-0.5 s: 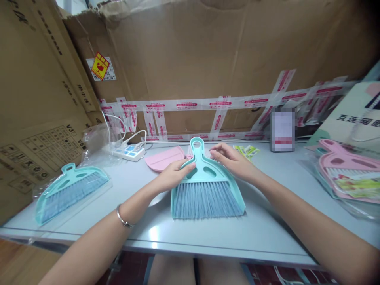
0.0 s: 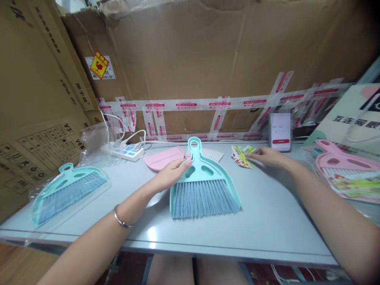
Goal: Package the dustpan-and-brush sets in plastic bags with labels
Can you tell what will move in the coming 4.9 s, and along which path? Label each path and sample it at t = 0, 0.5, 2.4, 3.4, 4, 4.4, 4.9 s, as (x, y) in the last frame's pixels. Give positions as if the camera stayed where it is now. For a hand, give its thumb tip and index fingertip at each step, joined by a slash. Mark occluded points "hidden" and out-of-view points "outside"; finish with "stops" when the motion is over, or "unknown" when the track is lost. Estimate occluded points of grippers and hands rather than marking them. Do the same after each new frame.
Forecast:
teal dustpan: (203, 182) (202, 180) (198, 162) (213, 150) (209, 153) (206, 154) (201, 155)
teal brush with blue bristles: (202, 180) (201, 178) (195, 159) (211, 147) (208, 150) (205, 152) (200, 152)
green and yellow paper label: (240, 155) hidden (211, 155) (226, 147) (218, 153) (213, 157) (204, 157)
clear plastic bag: (97, 141) (97, 141) hidden (202, 137) (203, 145) (200, 146) (198, 149)

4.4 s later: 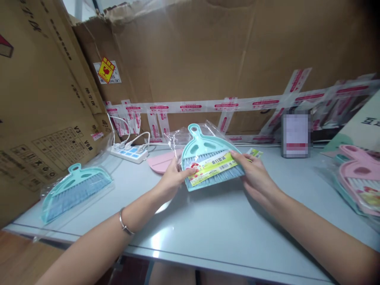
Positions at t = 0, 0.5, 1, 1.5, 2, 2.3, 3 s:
teal dustpan: (210, 159) (204, 160) (196, 157) (202, 158) (200, 157) (200, 157) (201, 147)
teal brush with blue bristles: (208, 157) (203, 157) (195, 155) (201, 156) (200, 156) (200, 156) (200, 144)
green and yellow paper label: (213, 167) (204, 165) (194, 160) (195, 154) (196, 152) (196, 153) (199, 147)
clear plastic bag: (201, 152) (199, 156) (196, 156) (202, 159) (201, 161) (200, 161) (202, 155)
left hand: (201, 169)/(191, 153) (191, 164)/(186, 155) (182, 160)/(184, 158) (190, 160)/(189, 157) (185, 160)/(181, 159) (182, 162)/(173, 152) (175, 177)/(179, 151)

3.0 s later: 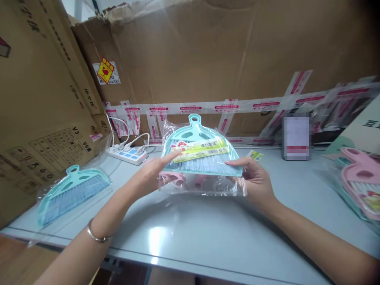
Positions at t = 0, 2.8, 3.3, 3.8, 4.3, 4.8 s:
teal dustpan: (201, 150) hidden (367, 172) stops
teal brush with blue bristles: (200, 147) hidden (367, 171) stops
pink dustpan: (169, 176) (167, 164) (169, 164) (166, 159) (211, 173) (204, 184)
pink brush with white bristles: (202, 179) (202, 179) (202, 179) (202, 179) (216, 165) (228, 153)
green and yellow paper label: (199, 150) hidden (374, 188) stops
clear plastic bag: (202, 160) hidden (361, 175) stops
left hand: (174, 180)/(179, 154) (181, 185)/(180, 190) (171, 175)/(162, 181) (140, 147)/(133, 139) (195, 166)/(195, 147) (188, 168)/(196, 165)

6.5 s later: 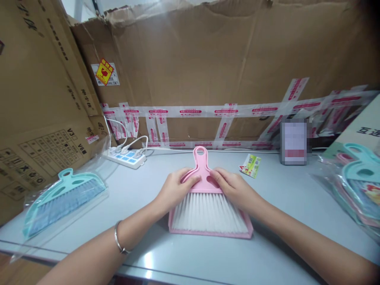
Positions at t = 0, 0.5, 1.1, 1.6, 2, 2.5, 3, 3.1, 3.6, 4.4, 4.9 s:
pink dustpan: (208, 203) (208, 205) (221, 223) (220, 224) (221, 226) (221, 226) (220, 228) (220, 227) (211, 216) (207, 197) (199, 177)
pink brush with white bristles: (206, 196) (205, 198) (219, 213) (219, 215) (219, 215) (219, 216) (219, 216) (218, 216) (209, 209) (205, 193) (197, 173)
green and yellow paper label: (251, 165) (251, 165) (251, 165) (251, 165) (251, 165) (251, 165) (251, 165) (251, 165) (250, 167) (259, 146) (206, 184)
left hand: (200, 175)/(202, 176) (198, 176)/(199, 180) (212, 189)/(208, 196) (212, 190)/(201, 196) (212, 191)/(200, 197) (212, 191)/(203, 195) (211, 192)/(199, 196) (211, 192)/(199, 196) (205, 185)/(196, 191) (198, 172)/(193, 179) (198, 167)/(189, 163)
right hand: (209, 171)/(212, 184) (208, 173)/(213, 185) (210, 159)/(207, 167) (209, 161)/(208, 169) (209, 161)/(208, 171) (209, 162)/(209, 172) (206, 165)/(212, 176) (206, 165)/(212, 176) (246, 148)/(246, 154) (254, 140)/(260, 146) (206, 171)/(215, 170)

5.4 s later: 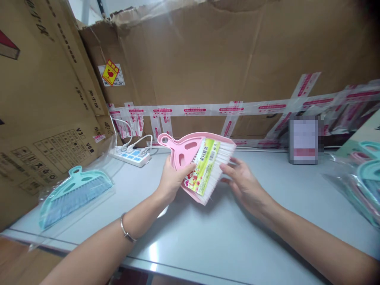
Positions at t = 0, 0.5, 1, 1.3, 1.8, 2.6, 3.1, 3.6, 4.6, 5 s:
pink dustpan: (198, 163) (214, 174) (214, 174) (210, 184) (221, 168) (215, 167) (215, 166) (208, 166) (210, 157) (208, 153)
pink brush with white bristles: (197, 160) (212, 170) (212, 170) (208, 180) (218, 164) (213, 163) (211, 163) (207, 162) (209, 153) (206, 149)
green and yellow paper label: (203, 166) (216, 174) (217, 176) (217, 186) (223, 172) (219, 175) (214, 172) (208, 171) (208, 164) (207, 163)
clear plastic bag: (102, 154) (104, 146) (144, 145) (179, 144) (200, 153) (203, 149) (206, 151) (204, 154) (210, 154) (209, 156)
left hand: (199, 165)/(189, 153) (122, 146)/(118, 149) unknown
right hand: (220, 164)/(226, 158) (217, 168)/(217, 162) (219, 169)/(217, 162) (217, 174)/(213, 167) (224, 168)/(224, 162) (221, 171)/(221, 162) (228, 161)/(227, 160) (226, 161)/(224, 159) (224, 176)/(217, 161) (222, 175)/(217, 170)

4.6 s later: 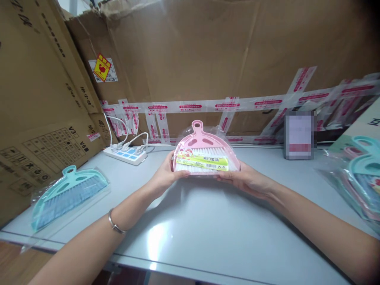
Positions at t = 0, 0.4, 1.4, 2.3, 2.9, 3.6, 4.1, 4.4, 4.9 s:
pink dustpan: (205, 154) (203, 150) (199, 160) (203, 142) (204, 160) (196, 172) (199, 162) (211, 163) (211, 161)
pink brush with white bristles: (204, 150) (201, 147) (199, 157) (203, 138) (202, 157) (194, 168) (197, 159) (208, 161) (208, 159)
green and yellow paper label: (202, 162) (201, 161) (198, 159) (202, 146) (202, 166) (202, 183) (212, 168) (226, 161) (226, 159)
clear plastic bag: (203, 152) (202, 154) (201, 165) (203, 144) (203, 161) (200, 179) (188, 158) (114, 128) (65, 166)
left hand: (193, 173)/(185, 151) (196, 171)/(183, 155) (193, 189)/(186, 149) (184, 162)/(173, 136) (196, 172)/(197, 170) (181, 156)/(178, 168) (175, 151)/(183, 159) (99, 138)/(110, 136) (188, 157)/(187, 151)
right hand: (218, 174)/(212, 158) (216, 172)/(212, 168) (221, 170)/(214, 165) (227, 163)/(240, 135) (219, 163)/(225, 162) (226, 164)/(221, 156) (213, 172)/(220, 167) (222, 166)/(231, 159) (222, 165)/(230, 159)

